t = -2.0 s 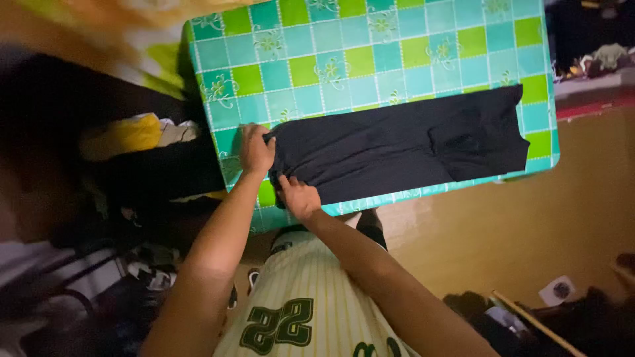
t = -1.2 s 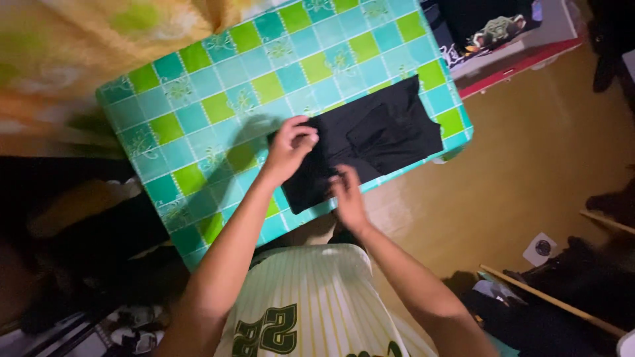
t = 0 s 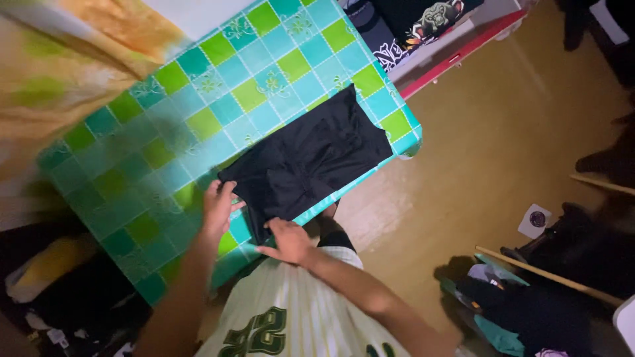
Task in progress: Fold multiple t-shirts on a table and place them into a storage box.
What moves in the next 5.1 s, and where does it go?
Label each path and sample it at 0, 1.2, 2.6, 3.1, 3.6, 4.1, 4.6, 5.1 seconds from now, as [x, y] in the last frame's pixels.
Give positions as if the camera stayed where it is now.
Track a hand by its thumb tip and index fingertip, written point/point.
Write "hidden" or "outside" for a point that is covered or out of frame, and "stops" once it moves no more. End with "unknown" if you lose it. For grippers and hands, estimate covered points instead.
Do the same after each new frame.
plain black t-shirt: [308, 164] [337, 128] [526, 61] [509, 53] [440, 41] [419, 42] [395, 34] [379, 30]
left hand: [235, 183]/[233, 181] [321, 133]/[304, 128] [557, 20]/[543, 39] outside outside [424, 10]/[403, 19] [428, 15]/[400, 22] outside
right hand: [259, 248]/[266, 224] [407, 157]/[412, 148] [633, 22]/[588, 33] outside outside outside outside [473, 6]/outside

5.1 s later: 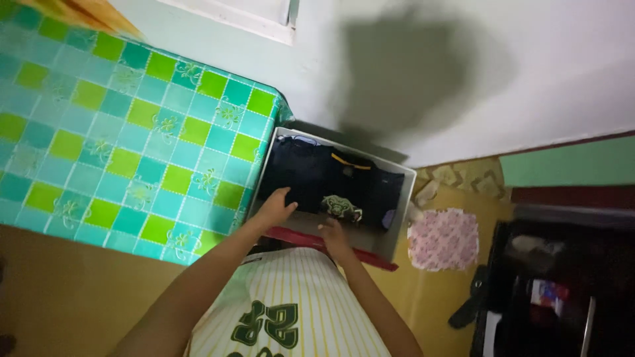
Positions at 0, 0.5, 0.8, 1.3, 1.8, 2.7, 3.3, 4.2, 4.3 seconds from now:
left hand: [296, 203]/[288, 187] [256, 226]/[250, 213] [213, 262]/[199, 252] [82, 326]/[76, 318] outside outside outside outside outside
right hand: [319, 226]/[328, 218] [307, 230]/[308, 218] [257, 250]/[258, 243] [109, 282]/[109, 271] outside outside outside outside outside

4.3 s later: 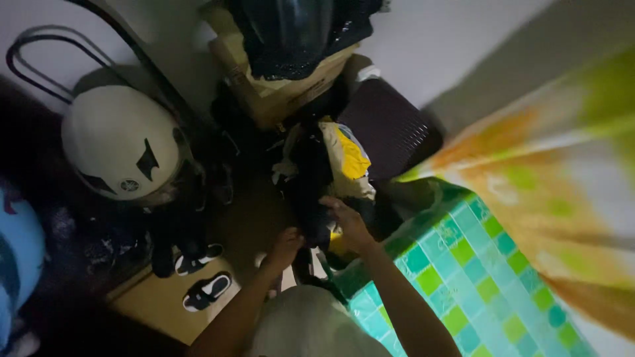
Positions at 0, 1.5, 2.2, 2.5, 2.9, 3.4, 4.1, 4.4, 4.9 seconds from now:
black t-shirt with white neck tag: [316, 183] outside outside outside outside outside outside outside outside
left hand: [304, 239]/[305, 234] outside outside outside outside outside outside outside outside
right hand: [338, 205]/[324, 200] outside outside outside outside outside outside outside outside

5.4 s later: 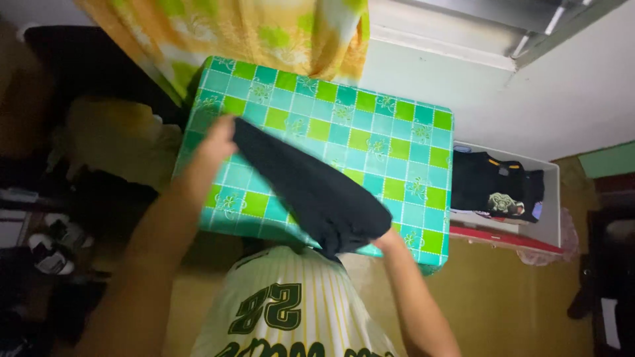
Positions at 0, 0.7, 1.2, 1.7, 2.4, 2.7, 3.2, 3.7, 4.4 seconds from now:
black t-shirt with white neck tag: [322, 196] [312, 193] [313, 194] [313, 195] [311, 194] [315, 197] [296, 189] [301, 195] [324, 199]
left hand: [243, 125]/[249, 118] [325, 189]/[322, 186] [293, 174]/[296, 175] [271, 178]/[276, 182] [316, 211]/[315, 209] [299, 178]/[293, 183] [200, 135]/[206, 123] [260, 190]/[247, 183] [322, 222]/[320, 201]
right hand: [366, 207]/[356, 198] [330, 201]/[334, 179] [332, 204]/[330, 200] [365, 189]/[365, 192] [352, 194]/[351, 197] [360, 191]/[360, 192] [353, 215]/[362, 208] [349, 205]/[350, 203] [358, 188]/[366, 186]

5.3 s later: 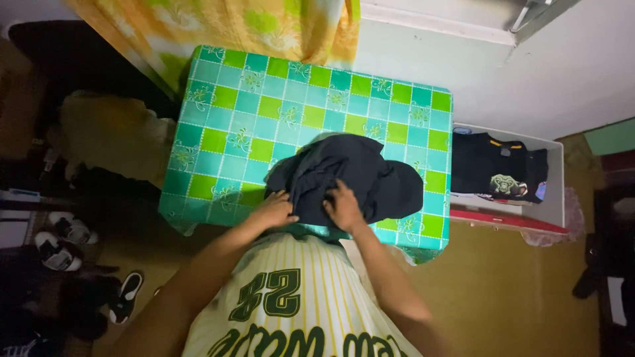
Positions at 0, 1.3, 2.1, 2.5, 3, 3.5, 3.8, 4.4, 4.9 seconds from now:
black t-shirt with white neck tag: [342, 181] [345, 185] [344, 178] [356, 186] [344, 190] [354, 190] [355, 191] [354, 190] [363, 187]
left hand: [295, 220]/[291, 211] [317, 157]/[316, 160] [356, 205]/[357, 204] [326, 180]/[323, 167] [290, 188]/[284, 185] [347, 195]/[341, 193] [329, 173]/[330, 175] [337, 195]/[337, 185] [278, 167]/[272, 161]
right hand: [328, 201]/[331, 192] [366, 198]/[369, 193] [338, 193]/[335, 189] [358, 188]/[346, 178] [385, 219]/[382, 214] [346, 208]/[351, 193] [369, 214]/[370, 208] [384, 186]/[376, 181] [526, 149]/[527, 145]

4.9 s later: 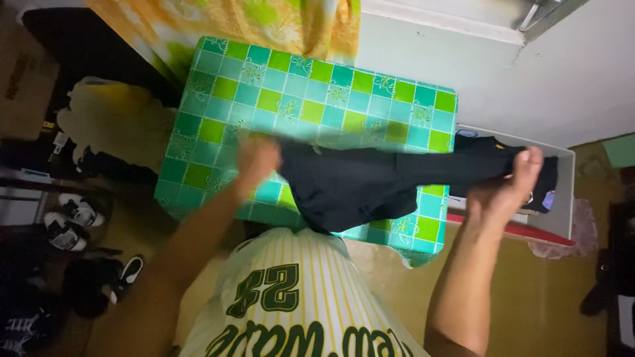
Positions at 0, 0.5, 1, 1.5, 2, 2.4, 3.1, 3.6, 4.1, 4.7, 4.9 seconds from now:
black t-shirt with white neck tag: [357, 183] [317, 141] [329, 164] [326, 167] [324, 169] [323, 173] [296, 165] [218, 87] [299, 131] [340, 134] [341, 132]
left hand: [276, 159]/[270, 153] [239, 164]/[245, 143] [278, 196]/[281, 181] [275, 180]/[280, 174] [279, 177]/[283, 172] [261, 166]/[263, 157] [190, 190]/[190, 172] [107, 224]/[91, 190] [366, 255]/[376, 233] [254, 182]/[236, 176] [247, 185]/[238, 179]
right hand: [524, 154]/[526, 150] [532, 167]/[538, 167] [379, 208]/[383, 206] [359, 208]/[360, 202] [359, 206]/[361, 204] [395, 191]/[394, 191] [394, 126]/[395, 125] outside [442, 112]/[447, 95] [398, 229]/[402, 235] [396, 234]/[401, 239]

